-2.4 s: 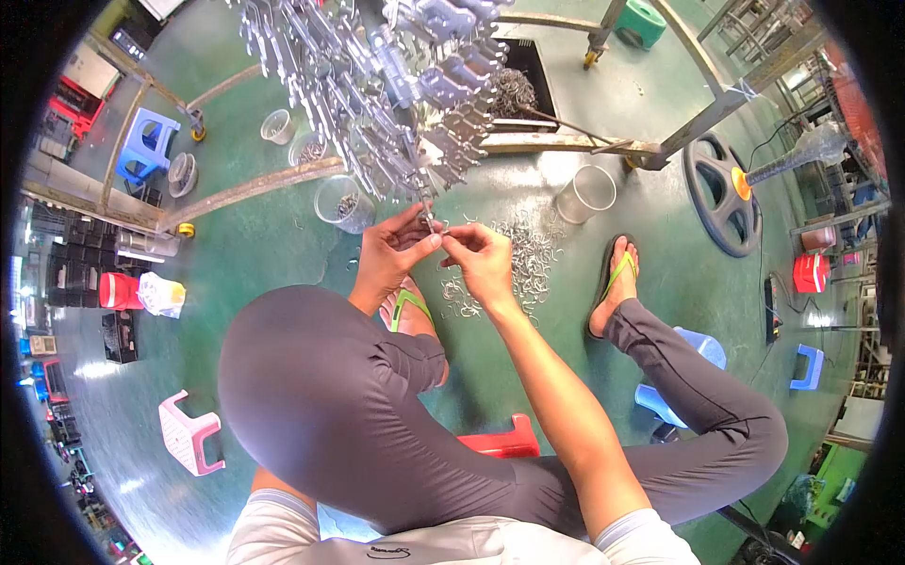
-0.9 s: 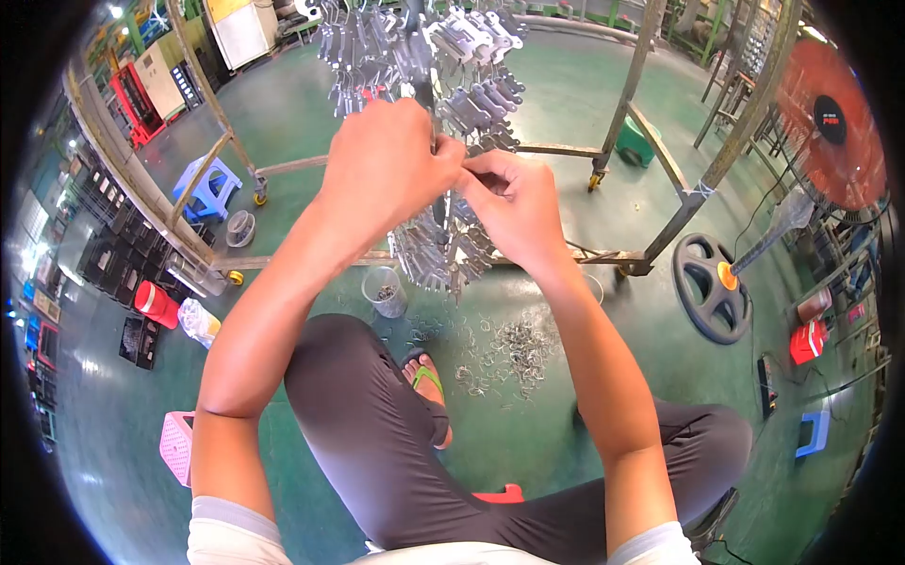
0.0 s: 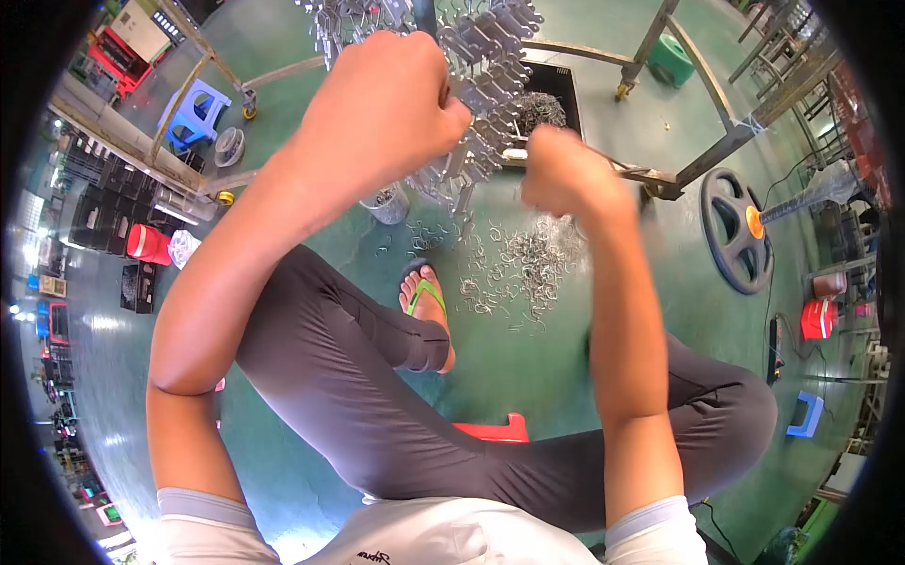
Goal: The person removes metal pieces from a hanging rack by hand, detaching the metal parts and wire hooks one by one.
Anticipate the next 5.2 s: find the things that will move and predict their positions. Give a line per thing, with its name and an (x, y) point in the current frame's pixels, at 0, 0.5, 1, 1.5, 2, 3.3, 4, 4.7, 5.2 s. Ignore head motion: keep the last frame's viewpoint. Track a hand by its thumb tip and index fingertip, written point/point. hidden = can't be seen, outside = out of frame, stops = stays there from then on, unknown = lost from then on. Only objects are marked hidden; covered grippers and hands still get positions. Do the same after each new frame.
flat silver metal bracket: (455, 164) (428, 151) (467, 94) (475, 88) (510, 74) (491, 61) (483, 60) (438, 61) hidden
small wire hook: hidden (494, 159) (471, 68) (480, 55) (515, 32) (493, 21) (484, 21) (443, 13) hidden
left hand: (449, 107)/(420, 105) (411, 112)/(381, 113) (452, 114)/(432, 112) (475, 117)/(458, 99) outside outside outside outside (406, 40)/(378, 52)
right hand: (541, 185)/(544, 181) (505, 170)/(502, 158) (490, 60)/(484, 55) (502, 40)/(497, 39) (528, 18)/(523, 19) (508, 8)/(503, 9) (505, 12)/(498, 14) (460, 20)/(459, 16) (485, 26)/(479, 16)

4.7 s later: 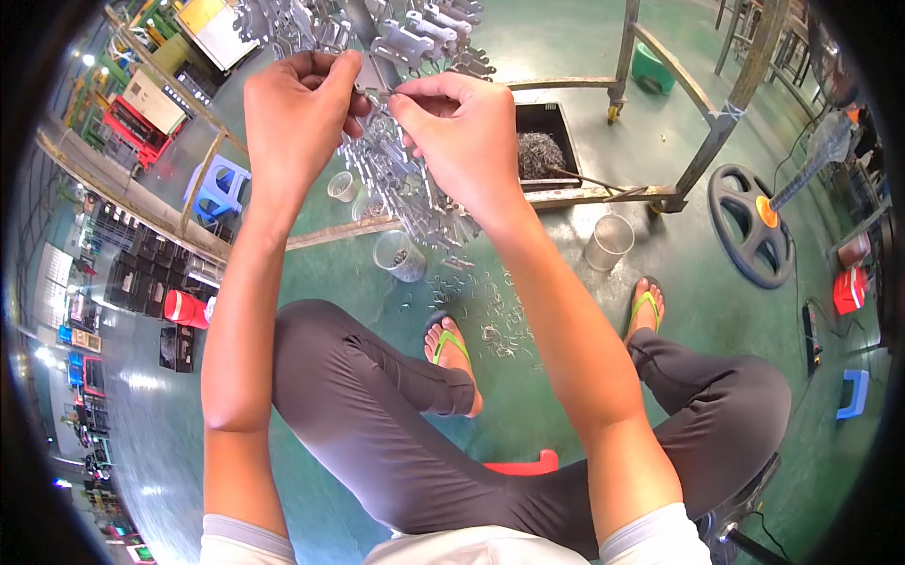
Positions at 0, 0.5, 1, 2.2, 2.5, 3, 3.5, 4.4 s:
flat silver metal bracket: hidden hidden (459, 246) (457, 243) (453, 245) (459, 254) (456, 257) (431, 210)
small wire hook: hidden hidden hidden hidden (507, 332) (492, 242) (465, 173) (424, 183)
left hand: (363, 53)/(353, 73) (352, 137)/(343, 144) (473, 258)/(459, 242) (457, 240)/(450, 236) (453, 242)/(448, 237) (460, 257)/(457, 252) (465, 264)/(450, 268) (410, 220)/(406, 228)
right hand: (399, 103)/(402, 96) (416, 105)/(415, 95) (427, 111)/(422, 104) (518, 343)/(520, 340) (515, 338)/(517, 336) (498, 243)/(498, 234) (476, 174)/(471, 166) (431, 188)/(430, 179)

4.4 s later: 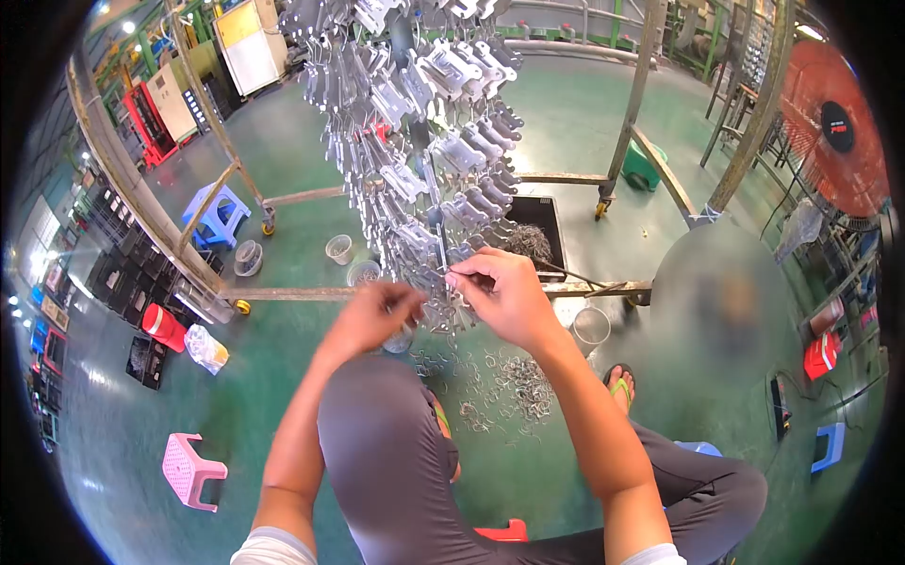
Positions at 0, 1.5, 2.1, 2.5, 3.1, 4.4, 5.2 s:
flat silver metal bracket: (451, 299) (463, 193) (434, 236) (417, 263) (443, 219) (453, 168) hidden
small wire hook: (448, 275) (455, 143) hidden hidden hidden hidden hidden
small wire hook: hidden hidden hidden (514, 297) (443, 172) (452, 111) hidden
left hand: (424, 302)/(417, 308) (442, 148)/(398, 172) (430, 200)/(407, 222) (417, 210)/(391, 229) (448, 214)/(424, 221) (413, 84)/(395, 65) (371, 198)/(380, 204)
right hand: (454, 281)/(454, 272) (462, 132)/(457, 138) (524, 366)/(526, 367) (517, 293)/(517, 291) (459, 171)/(456, 160) (462, 115)/(459, 107) (447, 132)/(441, 132)

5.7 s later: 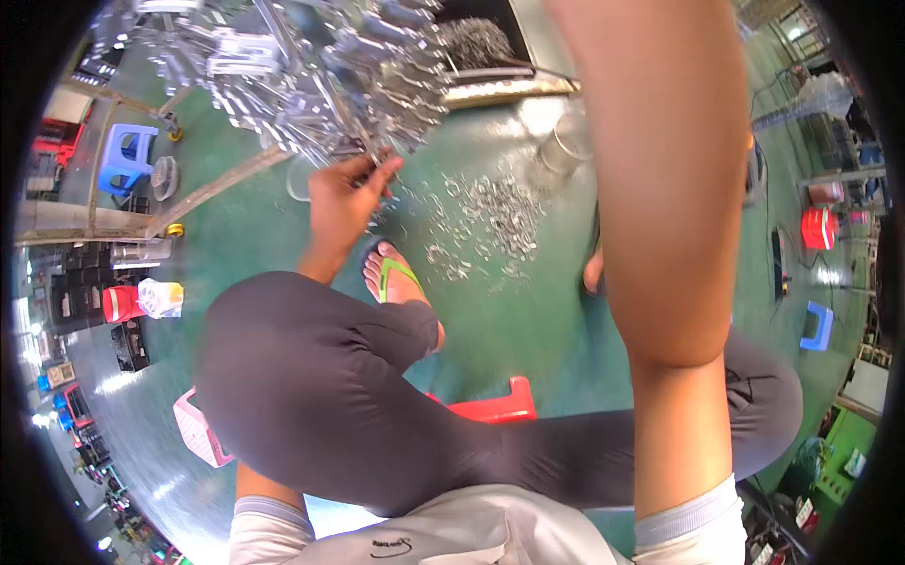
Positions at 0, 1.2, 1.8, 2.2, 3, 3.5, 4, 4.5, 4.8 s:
flat silver metal bracket: (379, 167) (384, 162) (380, 169) (391, 174) (400, 155) (403, 161) (400, 156) (394, 132) (389, 136)
small wire hook: hidden hidden (471, 248) (410, 182) (402, 168) hidden hidden hidden hidden
left hand: (395, 164)/(388, 155) (383, 162)/(381, 150) (381, 165)/(382, 157) (384, 168)/(384, 160) (385, 173)/(377, 165) (404, 183)/(401, 176) (405, 184)/(400, 181) (365, 153)/(376, 148) (366, 153)/(383, 151)

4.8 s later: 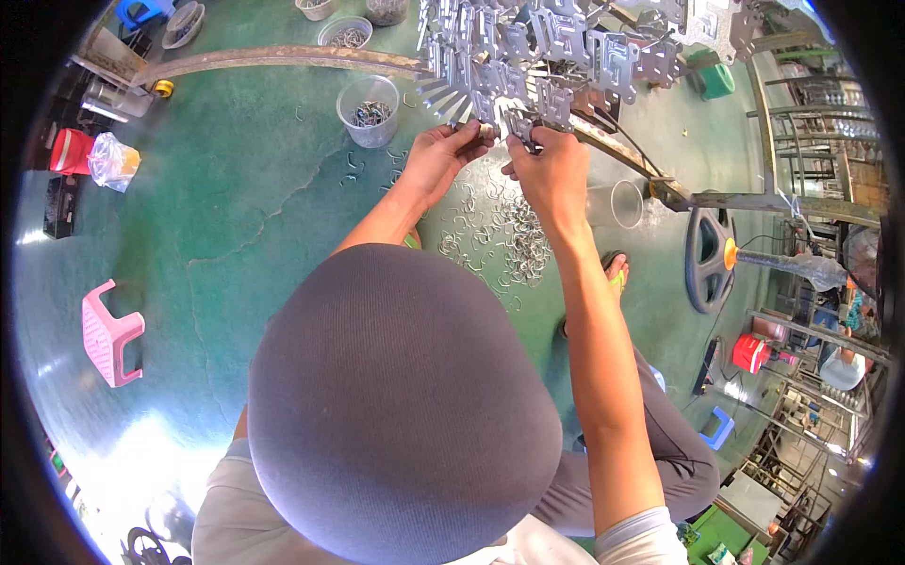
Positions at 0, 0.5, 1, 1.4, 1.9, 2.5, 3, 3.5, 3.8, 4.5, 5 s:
flat silver metal bracket: hidden hidden hidden hidden hidden hidden (506, 154) (508, 166) (501, 173) stops
left hand: (472, 122)/(484, 130) (479, 137)/(490, 137) (478, 139)/(490, 140) (491, 141)/(499, 145) (492, 143)/(501, 141) (481, 177)/(478, 176) (512, 155)/(501, 150) (513, 168)/(505, 160) (505, 177)/(489, 170) (504, 184)/(502, 171) (504, 194)/(510, 175)
right hand: (514, 139)/(518, 151) (519, 148)/(524, 161) (521, 147)/(529, 154) (544, 159)/(564, 156) (525, 149)/(538, 137) (511, 182)/(525, 187) (495, 209)/(508, 210) (507, 274)/(509, 270) (548, 262)/(548, 258) (518, 237)/(525, 236) (552, 216)/(546, 206)

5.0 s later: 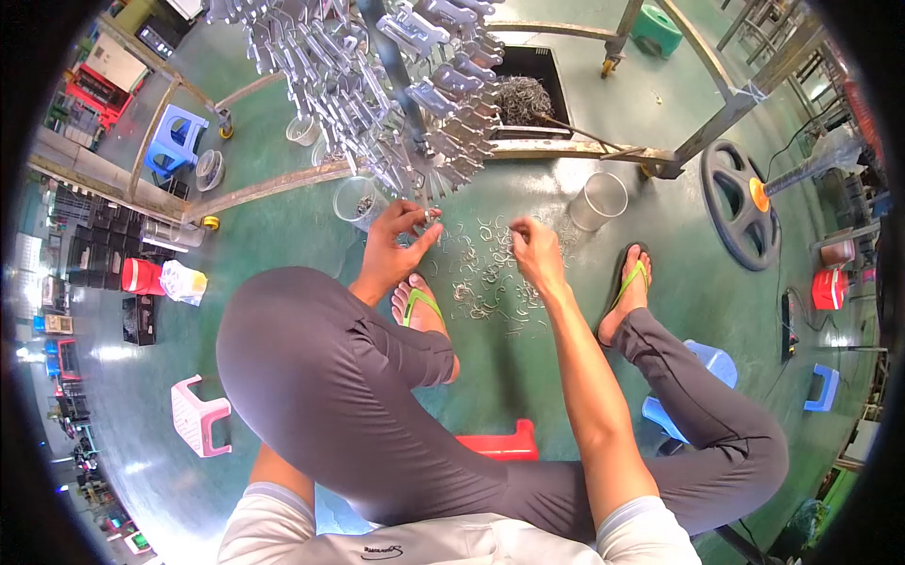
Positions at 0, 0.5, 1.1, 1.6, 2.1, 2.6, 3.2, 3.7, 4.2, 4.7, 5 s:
flat silver metal bracket: (431, 220) (429, 218) (442, 201) (437, 221) (406, 249) (417, 258) (430, 247) (437, 242) (437, 221) (442, 197) (419, 218)
flat silver metal bracket: hidden hidden hidden hidden hidden hidden hidden hidden (393, 118) (400, 163) (410, 169)
small wire hook: (511, 230) (420, 197) (438, 175) (444, 201) (424, 226) (405, 231) (424, 231) (429, 225) (431, 198) (435, 175) (421, 184)
left hand: (439, 230)/(437, 214) (416, 228)/(413, 209) (423, 184)/(431, 169) (443, 238)/(442, 218) (406, 252)/(406, 237) (414, 263)/(415, 251) (434, 258)/(434, 252) (443, 255)/(444, 244) (408, 121)/(392, 103) (397, 150)/(393, 135) (399, 156)/(393, 139)
right hand: (519, 234)/(513, 227) (430, 202)/(436, 196) (450, 184)/(455, 186) (455, 209)/(464, 205) (434, 227)/(434, 221) (412, 229)/(410, 222) (436, 231)/(432, 225) (440, 224)/(435, 215) (439, 199)/(438, 190) (445, 179)/(445, 168) (430, 188)/(430, 176)

